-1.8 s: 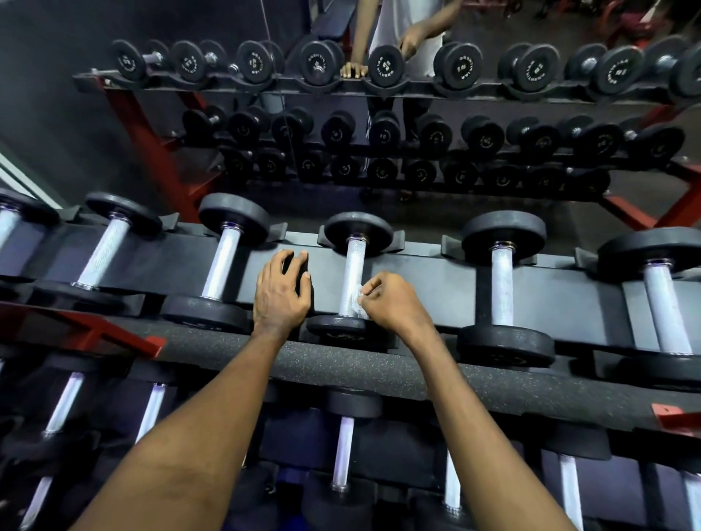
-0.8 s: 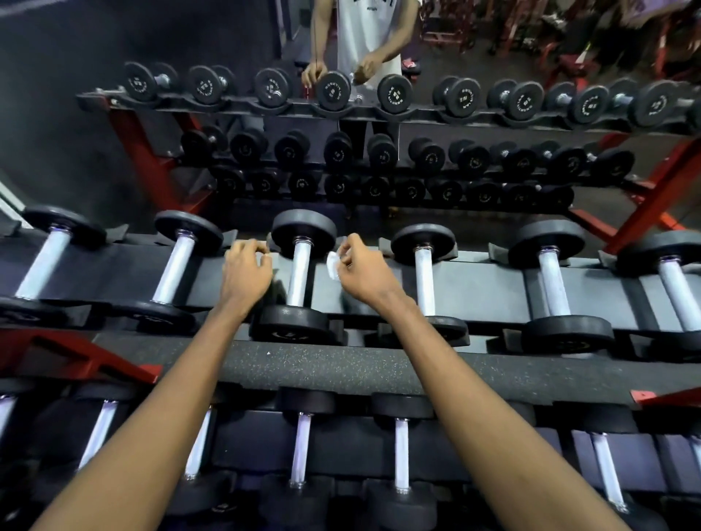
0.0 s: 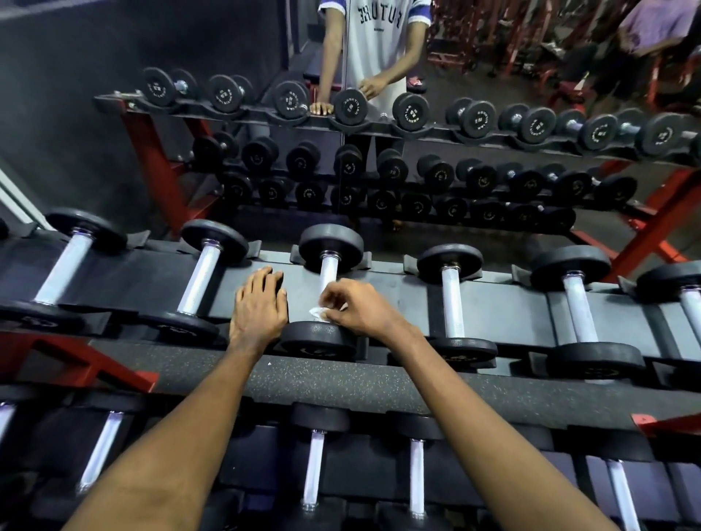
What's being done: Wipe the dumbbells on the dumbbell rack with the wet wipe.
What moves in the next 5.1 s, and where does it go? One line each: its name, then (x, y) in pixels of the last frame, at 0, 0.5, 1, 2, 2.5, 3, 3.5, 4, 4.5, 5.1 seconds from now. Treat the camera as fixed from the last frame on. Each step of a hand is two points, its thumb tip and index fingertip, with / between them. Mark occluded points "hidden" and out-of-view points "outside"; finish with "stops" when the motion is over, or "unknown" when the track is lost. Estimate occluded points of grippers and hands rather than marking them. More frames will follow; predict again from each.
white wet wipe: (321, 314) (335, 311) (318, 306) (317, 276) (324, 270) (316, 293) (334, 303) (336, 308) (338, 268) (339, 289)
right hand: (323, 312)/(326, 304) (334, 323)/(328, 316) (320, 299)/(316, 298) (331, 275)/(329, 277) (326, 271)/(324, 269) (321, 295)/(319, 292) (335, 298)/(336, 298) (342, 310)/(335, 306) (338, 261)/(336, 262) (334, 280)/(325, 274)

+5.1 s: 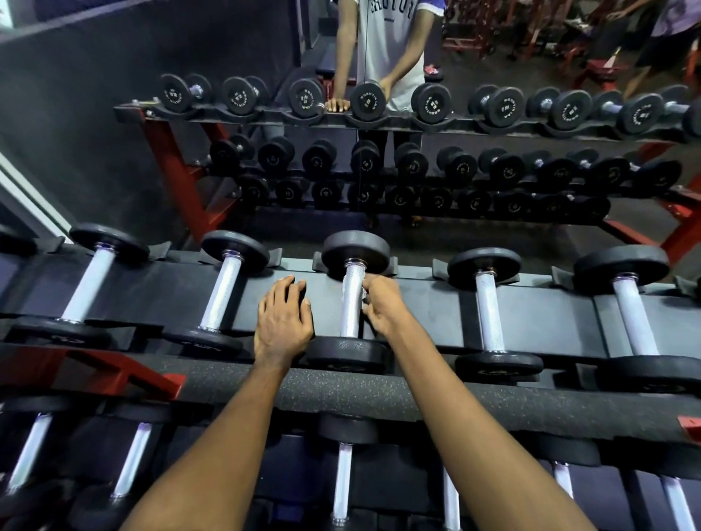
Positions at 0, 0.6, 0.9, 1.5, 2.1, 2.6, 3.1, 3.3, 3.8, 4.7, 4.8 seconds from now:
white wet wipe: (365, 298) (362, 328) (360, 323) (343, 327) (361, 319) (298, 279) (207, 310) (199, 316) (226, 311) (202, 309) (195, 310)
left hand: (303, 302)/(297, 288) (303, 303)/(297, 287) (303, 303)/(297, 288) (303, 301)/(298, 286) (303, 303)/(300, 288) (234, 268)/(235, 268) (183, 295)/(187, 276) stops
right hand: (360, 289)/(349, 283) (363, 330)/(352, 326) (363, 326)/(361, 320) (349, 321)/(339, 318) (368, 326)/(363, 322) (307, 280)/(299, 278) (220, 301)/(209, 302) (204, 315)/(200, 311) (232, 325)/(220, 322) (196, 309)/(198, 305) (192, 309)/(192, 306)

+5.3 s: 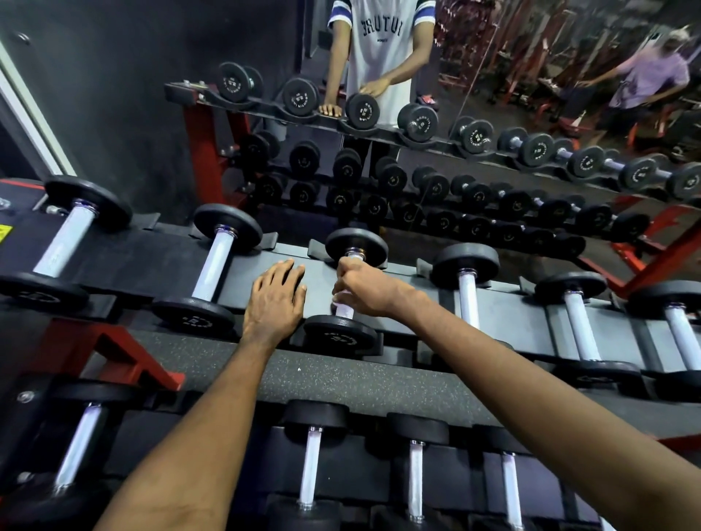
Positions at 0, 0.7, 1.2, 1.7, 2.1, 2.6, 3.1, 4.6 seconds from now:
white wet wipe: (344, 306) (357, 310) (350, 291) (338, 296) (340, 288) (347, 263) (360, 279) (352, 306)
right hand: (336, 300)/(337, 298) (357, 311)/(354, 312) (353, 292)/(352, 290) (344, 286)/(348, 296) (351, 272)/(348, 280) (360, 265)/(355, 261) (361, 285)/(355, 272) (360, 311)/(360, 311)

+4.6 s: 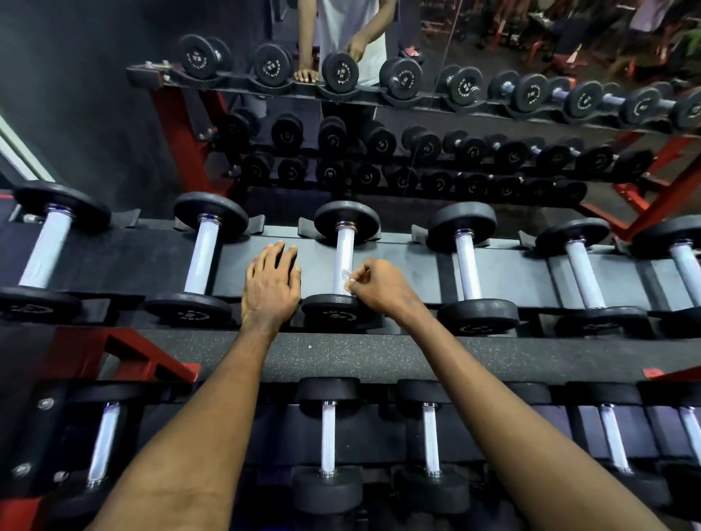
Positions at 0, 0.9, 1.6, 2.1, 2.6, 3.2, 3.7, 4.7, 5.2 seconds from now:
white wet wipe: (348, 281) (354, 264) (260, 254) (180, 276) (206, 282) (201, 265) (181, 278) (184, 262) (185, 254)
left hand: (293, 269)/(288, 251) (295, 268)/(291, 249) (176, 234)/(177, 233) (161, 264)/(164, 246) stops
right hand: (356, 286)/(357, 286) (367, 258)/(364, 251) (259, 244)/(261, 243) (187, 274)/(185, 270) (210, 283)/(209, 280) (203, 262)/(200, 259) (178, 273)/(186, 272) (216, 283)/(207, 277) (186, 256)/(187, 253)

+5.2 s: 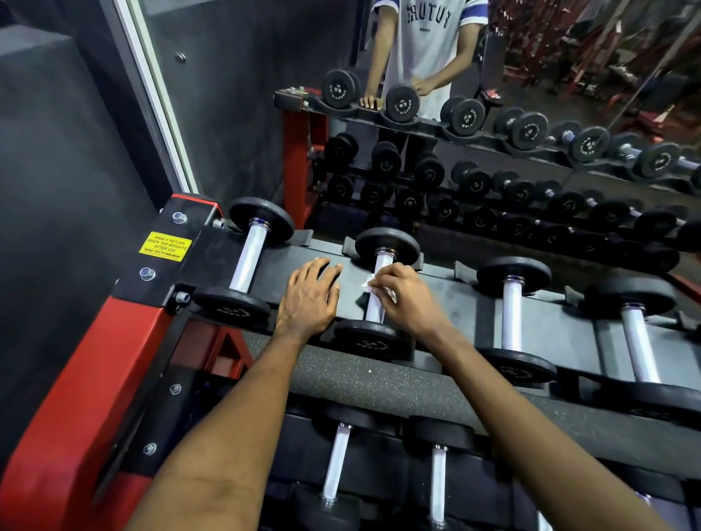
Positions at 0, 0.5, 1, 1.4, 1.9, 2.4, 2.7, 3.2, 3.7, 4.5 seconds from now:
white wet wipe: (370, 285) (375, 271) (379, 259) (395, 272) (370, 294) (386, 317) (384, 313) (379, 313) (379, 291) (292, 272)
left hand: (333, 284)/(334, 267) (334, 284)/(335, 268) (335, 284)/(334, 267) (334, 284)/(334, 267) (333, 285)/(334, 266) (333, 286)/(334, 267) (333, 286)/(333, 267) (333, 286)/(333, 269) (335, 285)/(334, 270) (215, 255)/(219, 256)
right hand: (374, 287)/(371, 283) (378, 276)/(371, 279) (387, 262)/(384, 260) (393, 277)/(389, 270) (387, 292)/(369, 289) (388, 311)/(382, 308) (383, 317)/(389, 313) (383, 318)/(384, 315) (384, 295)/(382, 293) (307, 276)/(303, 274)

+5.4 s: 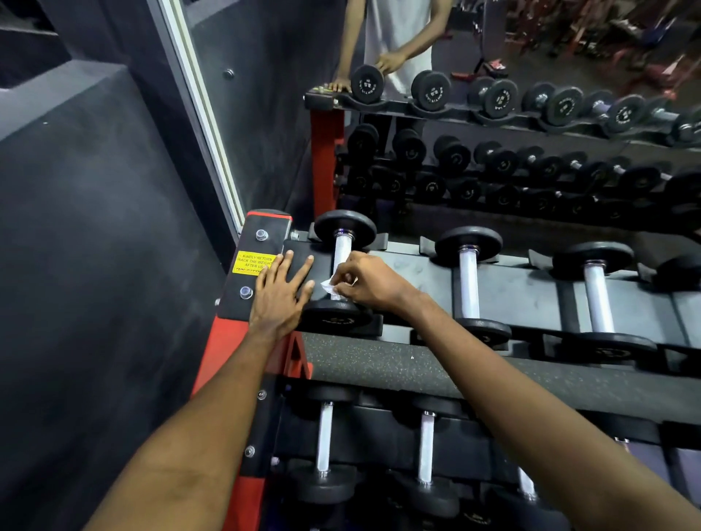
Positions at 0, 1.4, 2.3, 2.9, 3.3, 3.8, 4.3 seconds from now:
white wet wipe: (331, 287) (332, 274) (332, 265) (350, 285) (352, 294) (335, 257) (339, 244)
right hand: (339, 288)/(336, 284) (331, 272)/(334, 279) (334, 263)/(335, 269) (352, 278)/(348, 276) (359, 295)/(346, 293) (337, 260)/(336, 259) (341, 243)/(341, 242)

